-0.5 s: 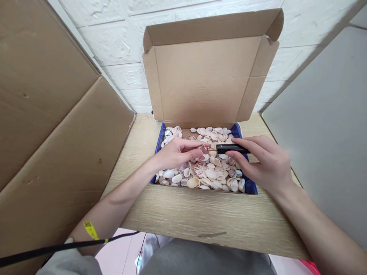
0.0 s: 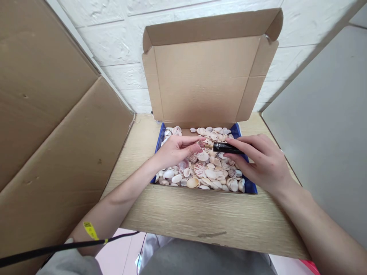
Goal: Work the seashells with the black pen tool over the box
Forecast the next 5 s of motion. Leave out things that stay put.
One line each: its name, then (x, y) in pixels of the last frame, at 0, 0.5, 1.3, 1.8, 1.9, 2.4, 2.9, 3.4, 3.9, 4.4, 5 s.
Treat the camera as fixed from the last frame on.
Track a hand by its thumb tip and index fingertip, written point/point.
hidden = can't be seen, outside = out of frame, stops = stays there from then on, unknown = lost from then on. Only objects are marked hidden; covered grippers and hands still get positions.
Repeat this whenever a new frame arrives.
black pen tool: (228, 147) (228, 150) (228, 148) (229, 146) (230, 145) (226, 152) (228, 147) (228, 149) (225, 152) (227, 148) (222, 155)
small pinkish seashell: (201, 144) (202, 147) (202, 144) (203, 146) (203, 146) (201, 143) (203, 150) (202, 145) (200, 140) (203, 147) (203, 152)
left hand: (205, 148)/(206, 139) (206, 151)/(208, 143) (205, 147)/(206, 140) (207, 150)/(208, 142) (207, 152)/(208, 142) (205, 148)/(207, 137) (207, 155)/(208, 145) (207, 152)/(208, 140) (205, 143)/(205, 134) (207, 151)/(209, 143) (207, 159)/(211, 147)
right hand: (228, 152)/(225, 141) (227, 153)/(227, 143) (229, 151)/(226, 141) (230, 148)/(229, 137) (230, 148)/(229, 137) (225, 155)/(223, 148) (228, 150)/(227, 139) (226, 152)/(224, 142) (223, 157)/(223, 149) (227, 152)/(226, 144) (222, 158)/(221, 152)

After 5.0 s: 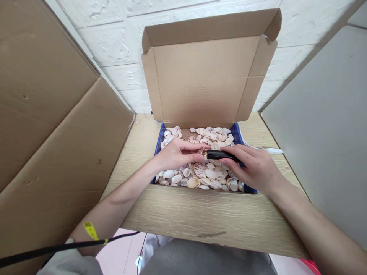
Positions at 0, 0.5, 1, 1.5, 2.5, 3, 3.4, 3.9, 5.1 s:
black pen tool: (222, 155) (222, 155) (222, 155) (222, 155) (222, 153) (228, 146) stops
small pinkish seashell: (203, 152) (204, 150) (204, 150) (204, 150) (203, 149) (201, 144) (201, 145) (201, 145) (202, 149)
left hand: (207, 159)/(210, 147) (207, 154)/(209, 148) (206, 153)/(209, 148) (206, 152)/(209, 148) (207, 152)/(209, 146) (204, 144)/(205, 149) (203, 145)/(206, 145) (203, 147)/(207, 143) (204, 152)/(209, 146)
right hand: (222, 157)/(221, 152) (222, 159)/(220, 151) (221, 159)/(220, 152) (221, 159)/(220, 152) (222, 156)/(219, 148) (229, 149)/(227, 140) (230, 148)/(228, 137) (230, 149)/(227, 138) (231, 148)/(228, 142)

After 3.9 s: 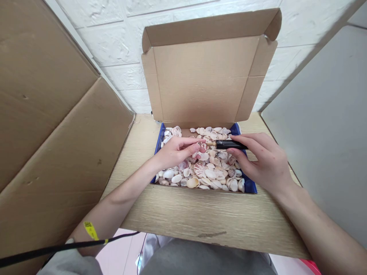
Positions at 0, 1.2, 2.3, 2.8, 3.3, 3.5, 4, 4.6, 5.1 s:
black pen tool: (229, 144) (230, 147) (227, 148) (226, 154) stops
left hand: (203, 147)/(207, 143) (204, 152)/(209, 146) stops
right hand: (230, 148)/(227, 138) (231, 148)/(229, 142) (227, 151)/(227, 139) (226, 154)/(224, 151) (224, 155)/(224, 145) (224, 154)/(224, 144) (223, 155)/(222, 144) stops

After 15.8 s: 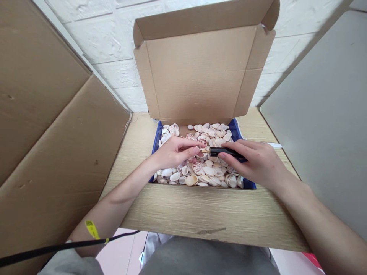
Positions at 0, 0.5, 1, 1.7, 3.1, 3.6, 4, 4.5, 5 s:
right hand: (221, 153)/(221, 149) (221, 153)/(221, 148) (221, 154)/(221, 149) (222, 151)/(222, 142) (222, 152)/(222, 143) (221, 152)/(222, 144) (226, 147)/(223, 139) (223, 152)/(221, 142) (222, 150)/(220, 139)

